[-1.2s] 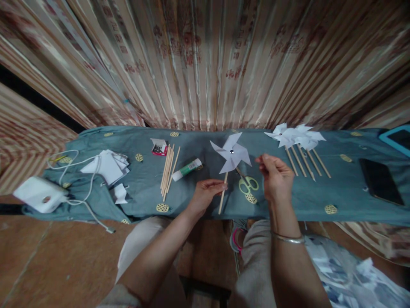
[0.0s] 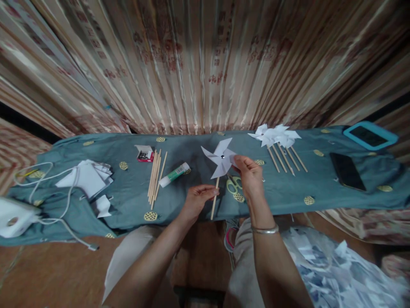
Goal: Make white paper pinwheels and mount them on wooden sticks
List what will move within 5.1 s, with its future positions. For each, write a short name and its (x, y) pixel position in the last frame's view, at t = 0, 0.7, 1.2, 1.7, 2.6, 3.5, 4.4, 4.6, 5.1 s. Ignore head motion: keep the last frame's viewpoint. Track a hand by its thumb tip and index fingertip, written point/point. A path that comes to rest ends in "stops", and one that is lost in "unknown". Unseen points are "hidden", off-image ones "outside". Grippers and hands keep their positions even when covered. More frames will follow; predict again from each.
right hand: (235, 157)/(234, 160) (235, 158)/(235, 164) (231, 161)/(235, 173) (227, 163)/(230, 173) (227, 164)/(231, 174) (223, 165)/(227, 177) (217, 174)/(220, 184) (216, 177)/(219, 185) (222, 176)/(223, 183)

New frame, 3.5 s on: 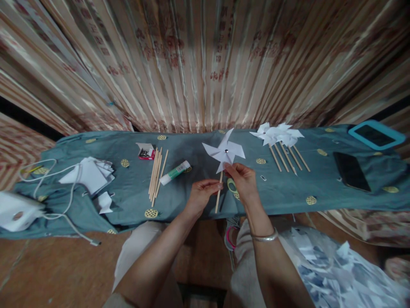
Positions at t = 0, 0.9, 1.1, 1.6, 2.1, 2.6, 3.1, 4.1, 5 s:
white paper pinwheel on a wooden stick: (225, 158) (223, 157) (224, 157) (226, 158) (240, 159) (261, 139) stops
right hand: (224, 164)/(228, 175) (217, 172)/(221, 183) (217, 175)/(220, 183) (223, 174)/(224, 181) (235, 176)/(235, 182) (261, 151)/(264, 154) unknown

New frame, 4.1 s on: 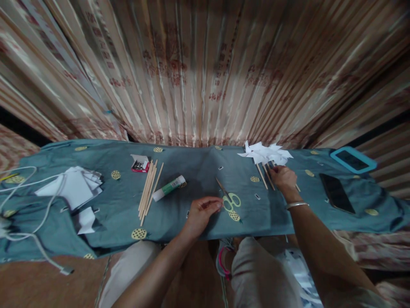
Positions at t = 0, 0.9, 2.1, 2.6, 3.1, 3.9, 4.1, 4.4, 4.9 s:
left hand: (224, 204)/(223, 202) (225, 203)/(223, 201) (223, 202)/(222, 201) outside (107, 274)/(113, 273) (81, 201)/(86, 200) (77, 197)/(81, 197) (75, 193)/(76, 194) unknown
right hand: (270, 170)/(271, 172) (265, 170)/(267, 172) (264, 171)/(267, 174) (231, 175)/(232, 176) (201, 192)/(199, 194) stops

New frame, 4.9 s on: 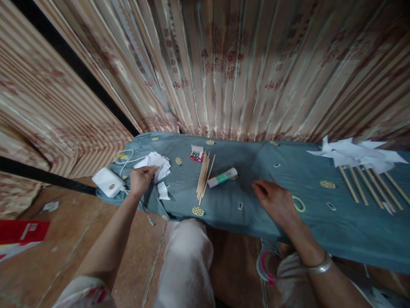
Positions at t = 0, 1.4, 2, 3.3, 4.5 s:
right hand: (255, 186)/(253, 188) (273, 217)/(265, 215) (270, 201)/(265, 204) (268, 196)/(267, 202) (268, 197)/(270, 197)

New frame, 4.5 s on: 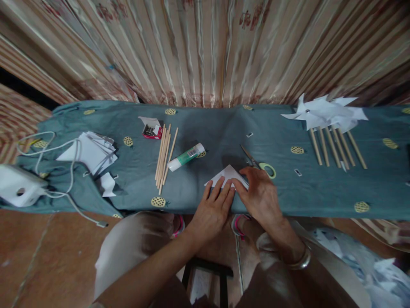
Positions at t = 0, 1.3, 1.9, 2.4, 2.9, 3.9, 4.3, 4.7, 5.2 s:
white square paper sheet: (227, 178) (231, 180) (231, 185) (233, 181) (237, 186) (225, 185) stops
left hand: (226, 207)/(234, 189) (202, 211)/(211, 190) (221, 200)/(222, 175) (224, 191)/(236, 181) (216, 192)/(231, 192) (216, 195)/(219, 192) (213, 191)/(214, 179) (214, 190)/(212, 177) (211, 189)/(211, 177)
right hand: (236, 176)/(239, 174) (260, 188)/(250, 177) (241, 184)/(240, 176) (249, 187)/(236, 184) (258, 193)/(242, 184) (235, 187)/(234, 185) (233, 183)/(234, 179) (232, 182)/(233, 177) (232, 180)/(234, 176)

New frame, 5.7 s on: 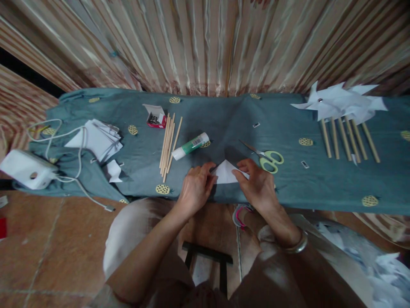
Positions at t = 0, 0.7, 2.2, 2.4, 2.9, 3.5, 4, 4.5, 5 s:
white square paper sheet: (226, 173) (227, 173) (228, 174) (229, 175) (229, 175) (232, 162) (223, 163) (228, 138) (210, 133)
green-handled scissors: (263, 156) (263, 156) (263, 156) (263, 156) (263, 156) (263, 156) (266, 157) (264, 157) (246, 164)
left hand: (214, 177)/(214, 167) (218, 178)/(219, 175) (208, 178)/(212, 175) (212, 179)/(215, 175) (213, 179)/(215, 175) (208, 164)/(208, 161) (213, 165)/(210, 165) (215, 134)/(212, 142) (198, 133)/(193, 129)
right hand: (235, 168)/(236, 166) (230, 173)/(237, 159) (238, 177)/(238, 171) (234, 177)/(241, 164) (237, 179)/(239, 173) (251, 176)/(249, 176) (272, 165)/(268, 153) (275, 166)/(271, 153) (248, 171)/(248, 161)

